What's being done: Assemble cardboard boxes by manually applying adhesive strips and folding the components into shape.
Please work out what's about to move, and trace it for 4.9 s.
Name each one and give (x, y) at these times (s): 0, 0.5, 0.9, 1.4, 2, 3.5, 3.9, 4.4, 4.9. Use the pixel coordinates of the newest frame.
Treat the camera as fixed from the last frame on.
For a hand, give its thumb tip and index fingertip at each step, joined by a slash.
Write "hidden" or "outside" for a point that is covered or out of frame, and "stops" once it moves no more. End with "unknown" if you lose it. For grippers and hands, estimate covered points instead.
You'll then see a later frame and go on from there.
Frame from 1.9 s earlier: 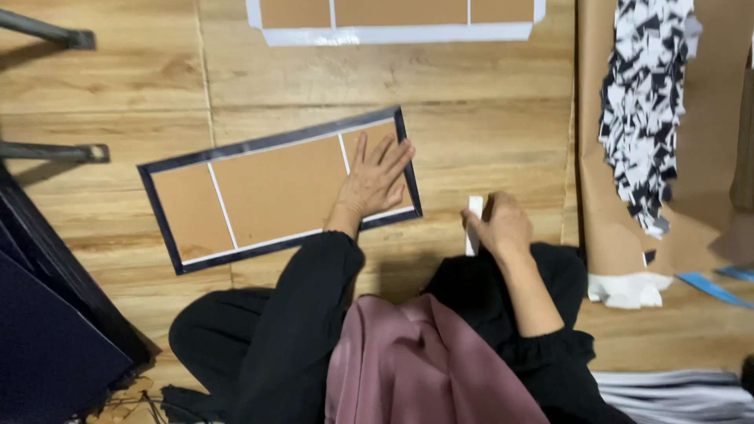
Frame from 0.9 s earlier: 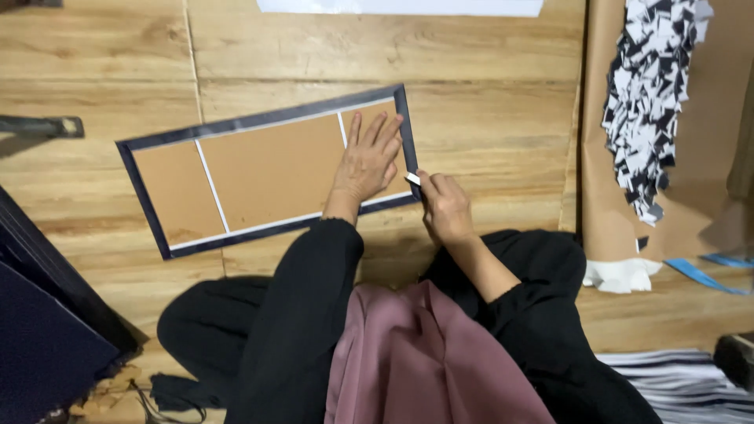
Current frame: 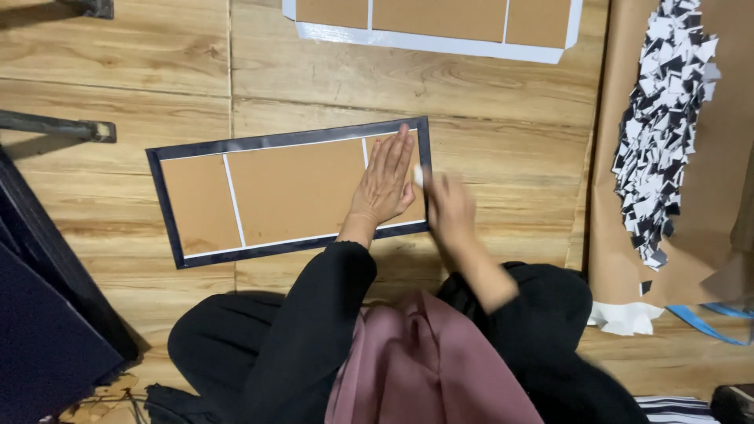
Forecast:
navy-covered cardboard box panel: (295, 192) (303, 193) (305, 180) (299, 187) (303, 176) stops
white folding tool: (422, 181) (411, 105) (421, 203) (247, 52) (395, 96) (297, 139) (335, 67) (303, 118) (287, 97)
left hand: (408, 184)/(412, 138) (336, 183)/(281, 178) (351, 216)/(303, 148) (353, 222)/(296, 151) (276, 90)/(231, 42) (270, 76)/(255, 40) (273, 82)/(270, 50) (285, 82)/(270, 51) (262, 84)/(269, 56)
right hand: (431, 189)/(427, 183) (413, 111)/(415, 99) (421, 209)/(423, 200) (262, 58)/(255, 50) (390, 92)/(391, 77) (295, 138)/(279, 100) (333, 74)/(339, 53) (312, 125)/(307, 115) (294, 107)/(295, 100)

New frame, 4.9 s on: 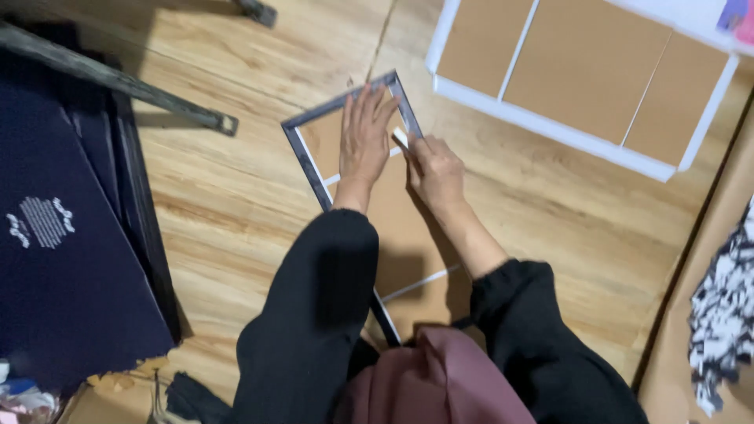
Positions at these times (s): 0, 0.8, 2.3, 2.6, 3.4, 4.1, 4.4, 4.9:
navy-covered cardboard box panel: (388, 217) (391, 213) (394, 206) (392, 214) (394, 215) (387, 224) (389, 219) (525, 217)
white folding tool: (404, 141) (424, 112) (475, 264) (383, 66) (518, 215) (560, 281) stops
left hand: (382, 121)/(398, 99) (381, 123)/(385, 82) (380, 125)/(377, 87) (379, 122)/(369, 79) (394, 114)/(373, 74) (363, 169)/(302, 169) (351, 205)/(323, 202) (526, 167)/(553, 148)
right hand: (407, 152)/(410, 146) (420, 115)/(428, 113) (484, 270)/(484, 267) (398, 72)/(393, 68) (517, 225)/(524, 210) (440, 289)/(474, 282) (465, 293)/(485, 271) (481, 342)/(481, 331)

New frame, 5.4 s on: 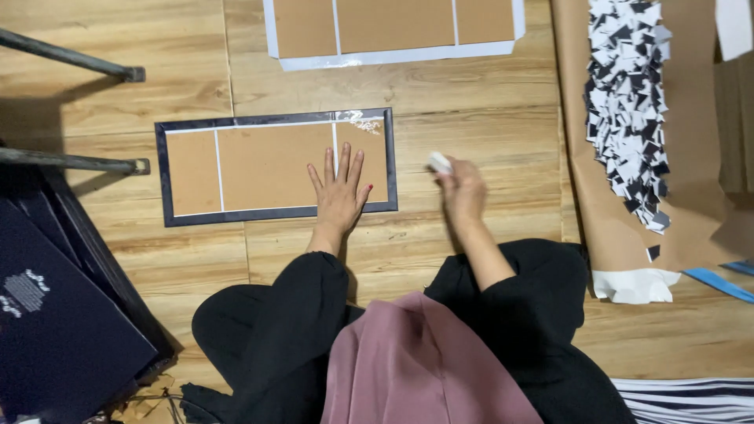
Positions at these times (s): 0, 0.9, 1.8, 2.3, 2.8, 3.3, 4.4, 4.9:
navy-covered cardboard box panel: (277, 167) (275, 166) (205, 268) (80, 383) outside (25, 313) hidden hidden
white folding tool: (443, 166) (387, 232) (329, 248) (297, 257) (297, 257) (297, 257) hidden hidden
cardboard box panel with white flaps: (395, 24) (395, 24) (395, 24) (395, 24) (395, 24) (395, 24) (331, 159) (324, 165)
left hand: (371, 184)/(363, 152) (362, 184)/(357, 155) (56, 245)/(100, 227) (1, 367)/outside outside (132, 272)/(41, 272) (346, 184)/(332, 143) (372, 139)/(393, 123)
right hand: (437, 175)/(445, 162) (393, 225)/(392, 235) (313, 385)/(314, 355) outside outside (174, 295)/(155, 294) (395, 187)/(427, 150) (392, 194)/(418, 152)

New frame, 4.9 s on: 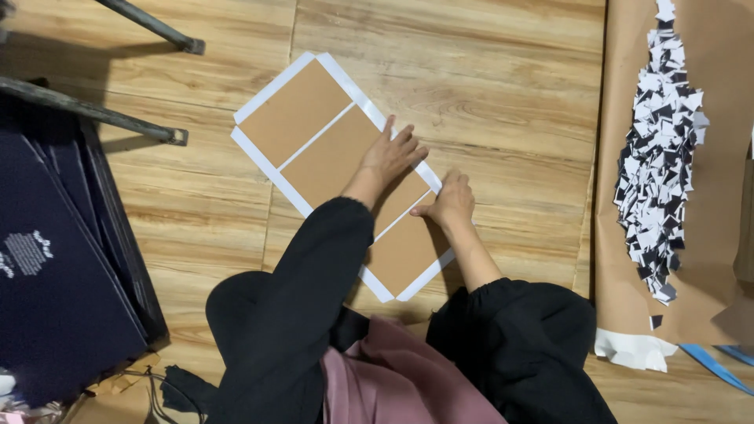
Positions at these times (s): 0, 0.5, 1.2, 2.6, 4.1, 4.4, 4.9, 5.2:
white folding tool: hidden hidden (432, 159) (372, 168) (308, 144) (295, 137) (256, 100) (272, 105)
cardboard box panel with white flaps: (350, 174) (343, 177) (342, 178) (323, 197) (320, 198) (317, 195) (327, 199) (317, 196)
left hand: (404, 160)/(427, 148) (380, 174)/(404, 153) (393, 190)/(402, 159) (319, 133)/(318, 131) (306, 154)/(297, 112) (308, 153)/(294, 110) (316, 154)/(309, 146) (306, 151)/(304, 133)
right hand: (413, 217)/(447, 182) (402, 215)/(411, 188) (444, 175)/(435, 163) (392, 178)/(383, 175) (336, 160)/(337, 161) (329, 154)/(327, 154) (291, 116)/(295, 116) (307, 119)/(309, 121)

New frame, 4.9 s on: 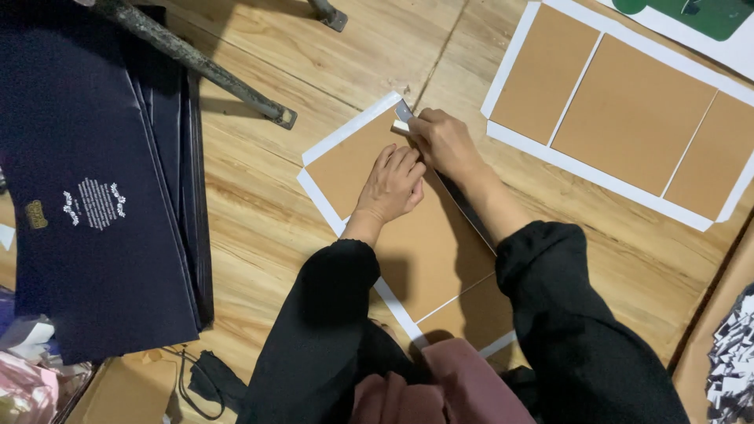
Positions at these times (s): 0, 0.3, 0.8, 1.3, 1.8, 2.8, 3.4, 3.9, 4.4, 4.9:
white folding tool: (405, 127) (425, 142) (480, 261) (505, 268) (525, 305) (467, 218) (460, 199) (428, 167) (413, 120) (448, 192)
left hand: (421, 183)/(417, 172) (416, 180)/(423, 161) (453, 204)/(465, 184) (467, 254)/(489, 240) (465, 250)/(482, 240) (438, 219)/(448, 196) (430, 214)/(430, 158) (431, 217)/(413, 146) (427, 217)/(405, 144) (432, 220)/(415, 145)
right hand: (412, 135)/(416, 136) (431, 148)/(432, 151) (483, 263)/(483, 261) (506, 275)/(503, 269) (529, 308)/(525, 303) (470, 227)/(467, 222) (462, 209)/(466, 204) (432, 179)/(430, 172) (412, 131)/(414, 120) (453, 198)/(449, 193)

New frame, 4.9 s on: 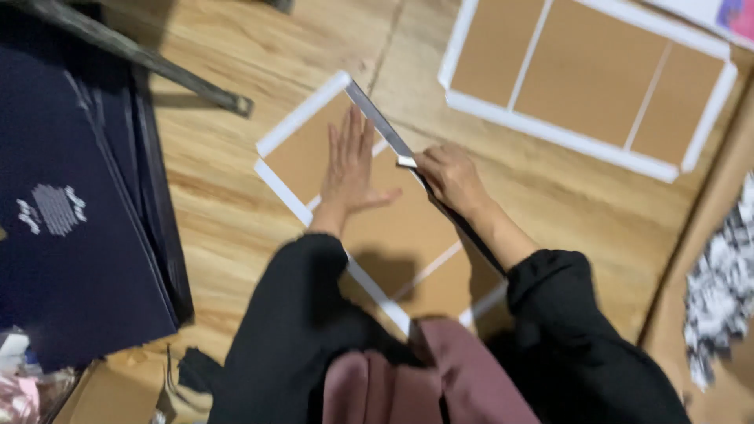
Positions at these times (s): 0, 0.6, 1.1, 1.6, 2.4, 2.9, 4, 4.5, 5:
white folding tool: (410, 163) (473, 237) (501, 300) (599, 317) (600, 313) (600, 313) (503, 271) (464, 226) (466, 247)
cardboard box panel with white flaps: (383, 218) (387, 217) (391, 234) (368, 249) (411, 206) (404, 214) (386, 222) (387, 221) (380, 221)
left hand: (400, 194)/(371, 118) (442, 231)/(457, 200) (457, 250)/(478, 229) (432, 278)/(443, 231) (327, 162)/(301, 173) (435, 249)/(485, 215) (445, 255)/(456, 216) (442, 248)/(446, 218) (397, 208)/(409, 175)
right hand: (416, 168)/(413, 164) (479, 243)/(473, 239) (505, 297)/(504, 296) (585, 305)/(613, 291) (514, 276)/(521, 254) (483, 285)/(500, 266) (490, 270)/(480, 265) (461, 228)/(462, 224) (465, 249)/(465, 248)

